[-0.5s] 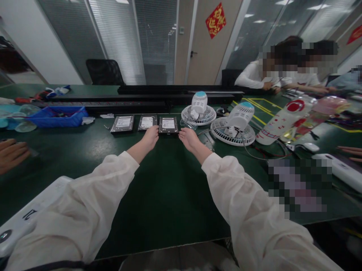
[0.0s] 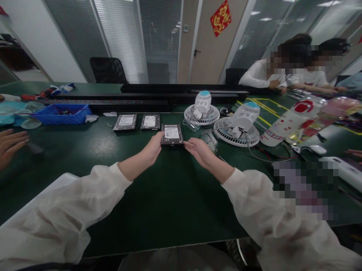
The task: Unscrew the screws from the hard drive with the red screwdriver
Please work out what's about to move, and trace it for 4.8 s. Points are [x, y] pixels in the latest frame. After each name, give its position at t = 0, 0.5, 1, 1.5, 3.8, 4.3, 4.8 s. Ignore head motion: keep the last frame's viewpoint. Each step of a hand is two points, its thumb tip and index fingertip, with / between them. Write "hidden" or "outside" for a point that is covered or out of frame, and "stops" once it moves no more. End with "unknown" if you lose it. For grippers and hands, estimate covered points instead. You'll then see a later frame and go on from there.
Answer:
large dark hard drive with white label: [172, 134] [176, 169] [181, 187] stops
red and black screwdriver: [245, 180] [245, 180] [245, 180] [245, 180] hidden [176, 136] [170, 139]
left hand: [165, 131]/[168, 132] [166, 177]/[167, 169] [150, 181]/[162, 187] [159, 161]/[162, 159] [166, 168]/[167, 165] stops
right hand: [187, 135]/[185, 137] [201, 187]/[200, 170] [214, 212]/[208, 191] [243, 177]/[248, 169] unknown

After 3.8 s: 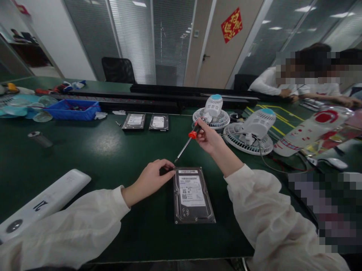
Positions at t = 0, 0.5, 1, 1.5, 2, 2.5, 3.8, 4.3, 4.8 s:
red and black screwdriver: hidden [194, 139] [185, 143] [184, 143] [182, 146] stops

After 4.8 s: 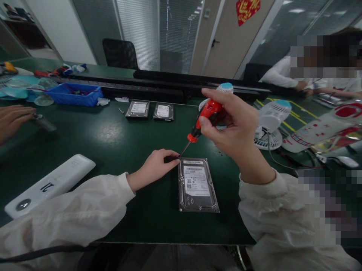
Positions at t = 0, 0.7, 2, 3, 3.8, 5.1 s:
red and black screwdriver: [195, 134] [189, 129] [192, 131] [192, 132] [193, 133] [196, 134]
right hand: [201, 117]/[198, 93] [190, 113]/[190, 97] [193, 111]/[184, 94] [193, 115]/[184, 100] [187, 113]/[188, 98] [196, 114]/[193, 103]

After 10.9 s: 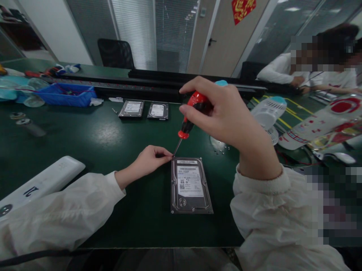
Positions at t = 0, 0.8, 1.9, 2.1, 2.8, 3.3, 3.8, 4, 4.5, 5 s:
right hand: [182, 109]/[178, 96] [182, 110]/[178, 97] [185, 110]/[180, 97] [183, 110]/[181, 96] [186, 108]/[184, 88] [182, 106]/[191, 90] [182, 104]/[195, 90] [186, 109]/[192, 90] [184, 113]/[187, 98] [190, 115]/[187, 103]

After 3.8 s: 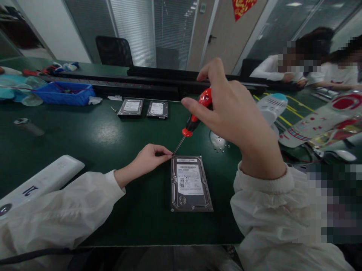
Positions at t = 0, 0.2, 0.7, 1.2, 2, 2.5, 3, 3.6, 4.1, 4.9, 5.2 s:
right hand: [181, 101]/[194, 86] [185, 106]/[191, 86] [183, 111]/[186, 95] [189, 112]/[186, 100] [190, 108]/[187, 95] [187, 111]/[187, 97] [190, 109]/[188, 101] [188, 106]/[188, 100] [189, 110]/[187, 99] [191, 109]/[190, 95] [188, 108]/[191, 98]

